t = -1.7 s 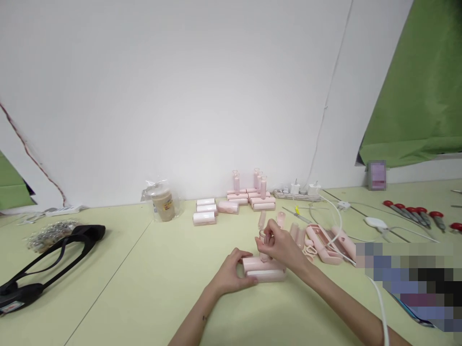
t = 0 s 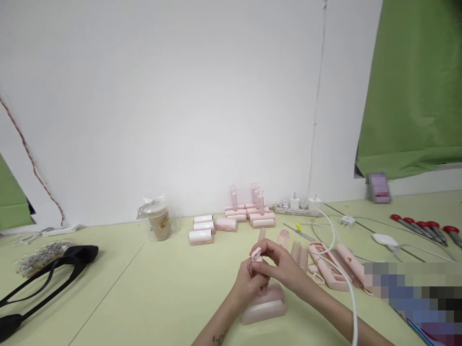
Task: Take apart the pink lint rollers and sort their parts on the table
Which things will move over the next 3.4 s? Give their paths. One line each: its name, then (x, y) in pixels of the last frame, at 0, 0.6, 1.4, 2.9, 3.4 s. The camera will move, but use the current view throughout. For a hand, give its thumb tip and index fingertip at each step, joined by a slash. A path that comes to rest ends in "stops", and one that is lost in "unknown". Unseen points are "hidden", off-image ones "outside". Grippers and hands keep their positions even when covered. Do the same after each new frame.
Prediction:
left hand: (268, 275)/(264, 280) (270, 279)/(264, 284) (269, 277)/(264, 274) (252, 255)/(263, 277) (250, 254)/(262, 281)
right hand: (253, 262)/(257, 257) (252, 257)/(252, 263) (256, 253)/(254, 271) (253, 256)/(241, 263) (244, 258)/(228, 255)

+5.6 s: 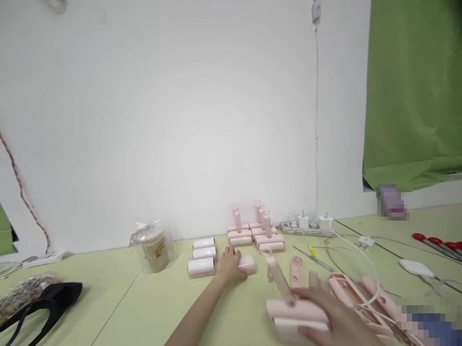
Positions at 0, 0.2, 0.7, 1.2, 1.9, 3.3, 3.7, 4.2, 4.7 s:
pink lint roller: (297, 318) (268, 251) (242, 249) stops
pink heart-shaped handle cap: (269, 254) (266, 204) hidden hidden hidden hidden hidden hidden hidden
white lint roll: (245, 263) (244, 283) (232, 313) (248, 303) (241, 327) (232, 316) outside outside outside
translucent pink roller cover: (248, 270) (246, 293) (234, 329) (262, 312) (274, 311) outside stops
round pink end cap: hidden hidden hidden hidden outside hidden (270, 317) (272, 325) hidden
round pink end cap: hidden hidden hidden hidden (247, 316) (247, 322) outside outside outside
left hand: (244, 273)/(239, 258) (244, 300)/(237, 278) (225, 332)/(218, 298) (253, 314)/(252, 298) (241, 307)/(245, 309) (243, 308)/(238, 302) outside/(254, 304) outside/(253, 301) (254, 319)/(244, 298)
right hand: (303, 312)/(290, 285) (267, 255)/(266, 241) (241, 243)/(240, 235) (272, 319)/(263, 294) (282, 328)/(276, 294) outside (282, 326)/(272, 311) (285, 339)/(270, 326) outside/(273, 345)

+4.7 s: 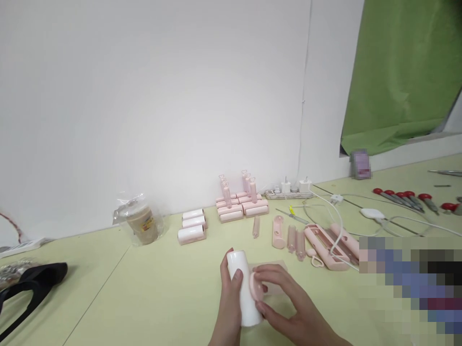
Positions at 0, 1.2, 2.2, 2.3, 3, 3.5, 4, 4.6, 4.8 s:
white lint roll: (244, 287) (216, 273) (257, 300) (257, 300) (260, 307) (271, 320) outside (249, 309) (256, 284)
pink roller housing: (278, 232) (275, 238) (280, 322) (280, 323) (282, 328) (289, 339) outside (273, 309) (268, 270)
round pink end cap: (256, 286) (219, 293) (258, 337) (258, 338) hidden hidden hidden hidden hidden
left hand: (239, 264)/(231, 252) (208, 258)/(217, 263) (253, 272)/(256, 266) (253, 271)/(255, 266) (282, 327)/(265, 271) outside/(270, 287) outside (265, 327)/(251, 276) (271, 294)/(244, 251)
right hand: (265, 299)/(256, 280) (274, 234)/(277, 237) (260, 260)/(266, 262) (261, 260)/(266, 262) (262, 266)/(262, 260) (301, 317)/(293, 311) outside (275, 316)/(266, 295) (280, 306)/(266, 274)

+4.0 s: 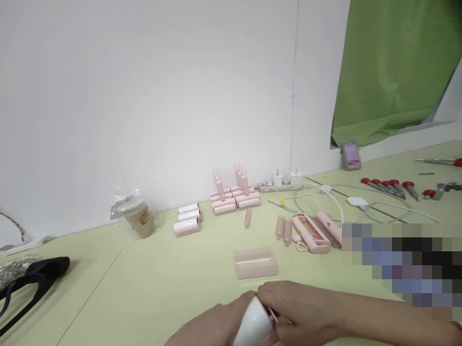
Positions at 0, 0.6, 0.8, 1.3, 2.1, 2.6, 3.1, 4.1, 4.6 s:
white lint roll: (253, 324) (233, 287) (240, 266) (252, 260) (258, 275) (259, 276) stops
translucent pink roller cover: (256, 262) (256, 262) (256, 262) (256, 262) (254, 285) (253, 285) (252, 283) (251, 285) (253, 287)
pink roller housing: (272, 319) (248, 282) (246, 251) (252, 247) (253, 265) (252, 265) (251, 264) (250, 266) (252, 268)
translucent pink handle tube: (248, 217) (248, 217) (248, 217) (248, 217) (246, 220) (260, 238) (258, 244) (259, 243) (253, 243)
left hand: outside/(263, 318) (246, 301)/(237, 259) (253, 274)/(231, 238) (248, 279)/(229, 245) (246, 286)/(235, 251) (245, 285)/(239, 258) stops
right hand: (281, 330)/(271, 327) (253, 290)/(248, 274) (257, 281)/(249, 256) (256, 254)/(252, 245) (242, 211)/(242, 213) (258, 240)/(253, 226) (258, 250)/(253, 237) (260, 257)/(256, 245) (264, 257)/(258, 257)

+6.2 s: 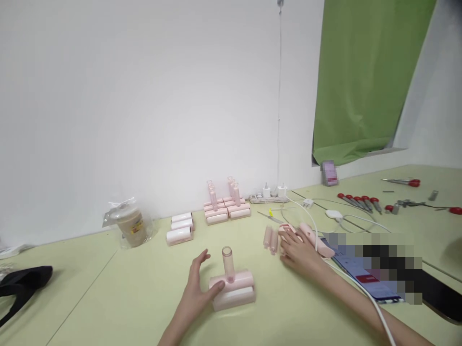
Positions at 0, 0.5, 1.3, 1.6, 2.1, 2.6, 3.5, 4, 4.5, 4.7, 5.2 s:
white lint roll: (233, 296) (234, 293) (233, 294) (233, 293) (233, 292) (233, 295) (235, 290) (235, 299) (228, 285) (220, 241) (217, 226)
translucent pink roller cover: (235, 303) (234, 300) (233, 302) (233, 299) (233, 298) (233, 302) (235, 296) (235, 307) (228, 292) (219, 245) (217, 230)
pink roller housing: (232, 283) (238, 280) (237, 283) (237, 281) (237, 281) (238, 283) (236, 281) (236, 287) (227, 274) (219, 233) (216, 220)
translucent pink handle tube: (229, 263) (229, 260) (230, 258) (230, 259) (229, 261) hidden hidden (226, 265) (227, 256) (219, 220) (214, 208)
pink heart-shaped handle cap: (296, 287) (308, 319) (223, 242) (222, 241) (219, 240) (221, 238) (223, 244) (221, 245) (225, 236) (217, 207) (212, 196)
left hand: (220, 282)/(207, 253) (241, 259)/(239, 262) (239, 266)/(239, 261) (240, 266)/(239, 256) (237, 272)/(237, 257) (237, 268)/(237, 261) (225, 242)/(233, 257) (209, 242)/(232, 269) (181, 246)/(171, 235) (177, 252)/(170, 240) (177, 251)/(174, 248)
right hand: (285, 255)/(280, 254) (298, 326)/(284, 309) (216, 243)/(217, 256) (216, 243)/(221, 257) (216, 246)/(210, 265) (216, 242)/(219, 264) (217, 256)/(206, 261) (221, 246)/(211, 245) (239, 287)/(230, 272) (227, 243)/(222, 233) (226, 242)/(221, 229)

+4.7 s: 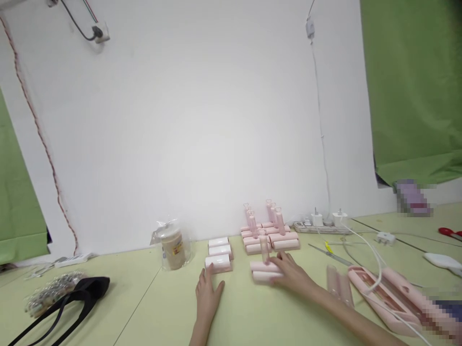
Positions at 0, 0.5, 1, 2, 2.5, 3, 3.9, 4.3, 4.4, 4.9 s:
white lint roll: (268, 276) (262, 256) stops
translucent pink roller cover: (268, 282) (263, 261) stops
pink roller housing: (266, 266) (261, 248) stops
translucent pink handle tube: (265, 250) (257, 234) stops
pink heart-shaped handle cap: (263, 234) (255, 220) stops
white lint roll: (218, 261) (219, 268) (286, 303) (315, 332) (283, 322) outside (286, 345) (277, 334) (277, 334) (282, 327)
translucent pink roller cover: (219, 269) (221, 275) (276, 306) (274, 296) (277, 293) stops
round pink end cap: hidden hidden hidden outside (297, 312) (300, 316) hidden hidden hidden hidden
round pink end cap: hidden hidden hidden hidden (294, 324) (296, 327) (300, 333) outside stops
left hand: (218, 282)/(210, 265) (218, 280)/(215, 276) (277, 276)/(270, 271) (265, 310)/(254, 282) (267, 294)/(263, 287) (299, 330)/(292, 314) (262, 295)/(282, 312) (261, 296)/(282, 310) (263, 298)/(283, 311) (270, 301)/(296, 322)
right hand: (277, 280)/(268, 266) (275, 279)/(267, 261) (300, 282)/(281, 280) (296, 301)/(291, 331) (293, 303)/(284, 294) (295, 313)/(292, 314) (304, 341)/(291, 325) outside outside outside

